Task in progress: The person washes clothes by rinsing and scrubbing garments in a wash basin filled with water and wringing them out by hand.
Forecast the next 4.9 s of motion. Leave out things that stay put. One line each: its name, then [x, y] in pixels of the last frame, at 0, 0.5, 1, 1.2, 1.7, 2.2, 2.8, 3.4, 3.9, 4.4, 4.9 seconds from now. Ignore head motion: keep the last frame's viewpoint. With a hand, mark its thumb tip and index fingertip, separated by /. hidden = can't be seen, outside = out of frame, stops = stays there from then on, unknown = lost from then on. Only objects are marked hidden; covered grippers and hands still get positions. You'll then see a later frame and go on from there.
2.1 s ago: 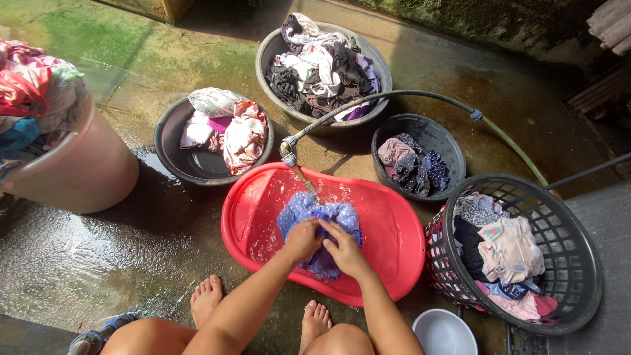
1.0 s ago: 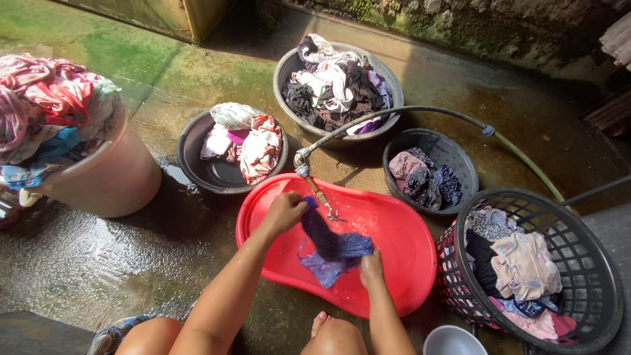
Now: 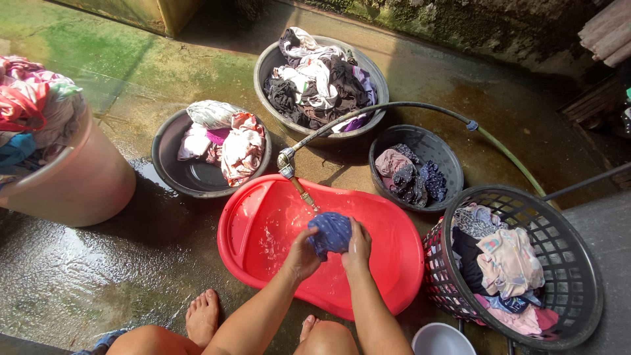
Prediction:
blue polka-dot garment: [330, 233] [331, 237] [322, 232] [324, 232] [317, 244] [345, 234] [374, 223] [395, 183] stops
left hand: [314, 230]/[324, 230] [333, 228]/[332, 226] [314, 208]/[326, 215] [324, 212]/[334, 225] [327, 247]/[321, 247] [340, 253]/[328, 250] [364, 212]/[353, 208] [354, 194]/[351, 191] [264, 175]/[262, 177] [223, 183]/[221, 175] [214, 160]/[212, 162]
right hand: [354, 220]/[351, 222] [350, 225]/[330, 223] [321, 224]/[326, 229] [291, 247]/[306, 247] [280, 257]/[286, 260] [293, 268]/[289, 260] [388, 223]/[388, 221] [350, 197]/[347, 191] [265, 202]/[268, 186] [233, 191]/[234, 176] [234, 189]/[240, 181]

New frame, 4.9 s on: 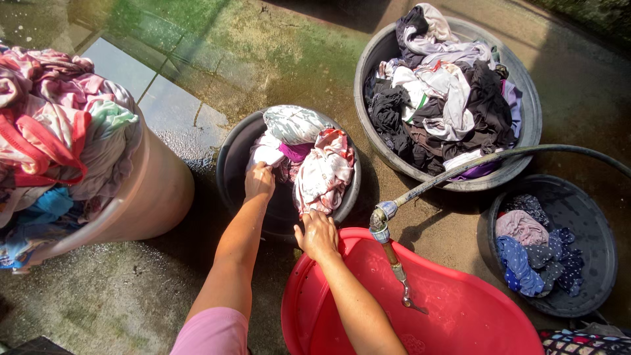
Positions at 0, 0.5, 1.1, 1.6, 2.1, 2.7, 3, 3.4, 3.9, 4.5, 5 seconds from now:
pale lavender-white garment: [266, 152] [263, 195] outside [397, 351] [397, 344] [394, 351] outside outside [389, 348] outside outside
left hand: [271, 170]/[268, 171] [300, 192]/[289, 190] [412, 313]/[403, 293] [353, 329]/[369, 311] [342, 325]/[343, 282] [348, 310]/[344, 296] [341, 295]/[337, 277] [348, 309]/[357, 287] [348, 303]/[351, 279] [332, 288]/[333, 279] [349, 281]/[358, 269]
right hand: [296, 227]/[303, 218] [296, 222]/[316, 189] [425, 340]/[421, 316] [391, 353]/[399, 329] [402, 344]/[426, 313] outside [394, 327]/[402, 308] [416, 333]/[433, 311] [399, 346]/[405, 318] outside/[408, 344] outside

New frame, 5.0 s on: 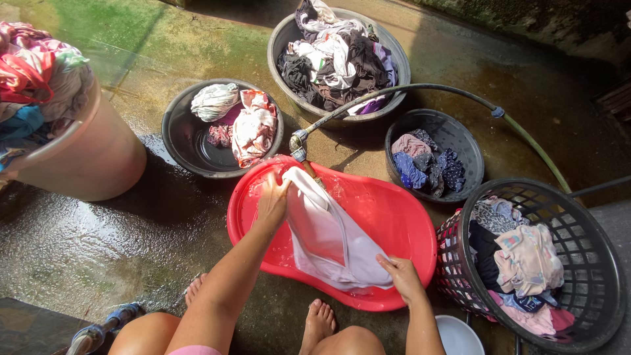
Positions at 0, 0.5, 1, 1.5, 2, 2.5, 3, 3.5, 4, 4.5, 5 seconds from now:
pale lavender-white garment: [330, 239] [324, 254] [324, 258] [326, 253] [335, 237] [329, 246] [322, 245] [321, 240] [330, 232] [317, 236] [319, 244]
left hand: [286, 193]/[290, 181] [304, 243]/[309, 228] [296, 244]/[296, 235] [307, 241]/[298, 246] [287, 214]/[287, 203] [273, 213]/[274, 198] [292, 236]/[293, 225] [289, 225]/[291, 211] [277, 210]/[279, 202] [257, 204]/[257, 193] [306, 246]/[318, 222]
right hand: [378, 259]/[374, 264] [339, 257]/[336, 232] [348, 241]/[347, 234] [361, 228]/[365, 217] [399, 219]/[393, 228] [372, 260]/[370, 243] [348, 249]/[351, 222] [352, 238]/[354, 222] [385, 246]/[387, 222] [379, 265]/[379, 242] [341, 255]/[332, 240]

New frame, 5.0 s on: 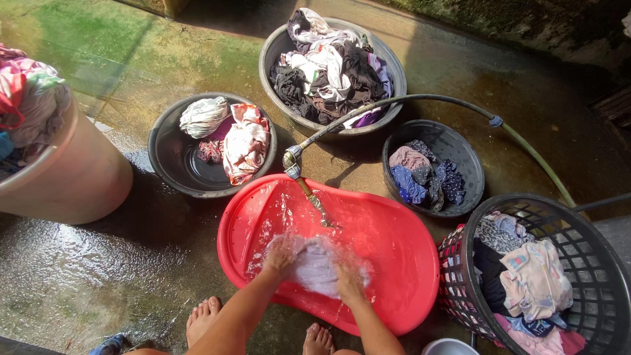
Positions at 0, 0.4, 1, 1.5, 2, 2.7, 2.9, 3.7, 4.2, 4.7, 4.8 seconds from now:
pale lavender-white garment: [315, 263] [315, 253] [323, 257] [324, 254] [313, 267] [314, 261] [311, 263] [319, 253] [316, 245] [321, 247] [321, 248]
left hand: [302, 266]/[314, 241] [288, 268]/[289, 263] [270, 237]/[267, 227] [254, 225]/[250, 207] [301, 269]/[307, 253] [293, 259]/[298, 242] [290, 260]/[293, 244] [261, 217]/[251, 210] [291, 259]/[291, 244] [289, 260]/[288, 244] [290, 275]/[293, 261]
right hand: [339, 274]/[329, 258] [341, 275]/[328, 257] [383, 272]/[387, 241] [402, 281]/[398, 252] [326, 275]/[323, 260] [344, 257]/[349, 237] [338, 264]/[333, 246] [383, 281]/[385, 255] [356, 261]/[350, 241] [353, 259]/[364, 236] [337, 270]/[334, 243]

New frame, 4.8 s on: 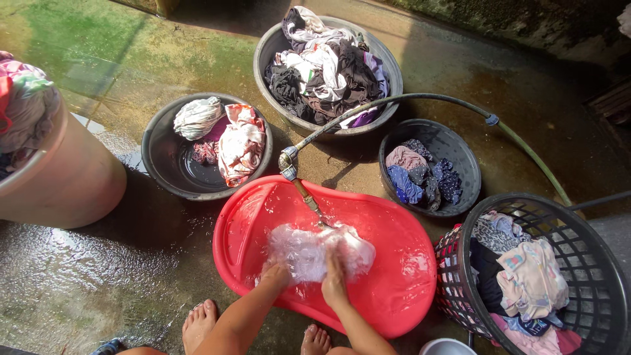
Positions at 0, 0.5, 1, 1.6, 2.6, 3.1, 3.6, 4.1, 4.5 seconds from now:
pale lavender-white garment: [315, 251] [329, 264] [323, 270] [304, 261] [323, 259] [341, 269] [322, 246] [334, 249] [324, 248]
left hand: [285, 279]/[288, 265] [265, 233]/[263, 221] [261, 229]/[253, 232] [290, 261]/[290, 242] [331, 288]/[329, 253] [339, 281]/[347, 269] [304, 234]/[325, 233] [329, 241]/[326, 232] [314, 231]/[315, 227]
right hand: [332, 274]/[329, 247] [386, 287]/[382, 259] [387, 285]/[379, 264] [334, 263]/[342, 237] [340, 252]/[333, 256] [354, 259]/[339, 260] [334, 237]/[338, 235] [365, 237]/[345, 234] [351, 249]/[342, 239]

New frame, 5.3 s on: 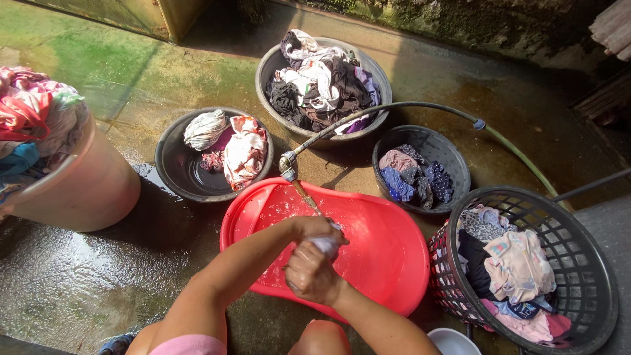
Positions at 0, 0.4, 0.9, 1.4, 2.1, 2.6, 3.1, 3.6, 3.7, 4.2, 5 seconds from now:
pale lavender-white garment: [323, 247] [320, 257] [315, 270] [392, 214] [436, 179] stops
left hand: [344, 235]/[341, 248] [343, 248]/[336, 248] [349, 248]/[336, 260] [363, 205]/[368, 210] [338, 195]/[342, 196] [254, 182]/[255, 190] [233, 185]/[231, 185] [237, 188]/[236, 178] [236, 187]/[232, 180] [224, 194]/[222, 185] [231, 198]/[225, 195]
right hand: [289, 276]/[292, 271] [288, 268]/[290, 262] [306, 292]/[308, 274] [409, 217]/[402, 212] [341, 201]/[333, 198] [256, 196]/[256, 183] [237, 193]/[236, 180] [237, 195]/[244, 186] [239, 195]/[245, 186] [239, 192]/[245, 187] [240, 192]/[244, 181]

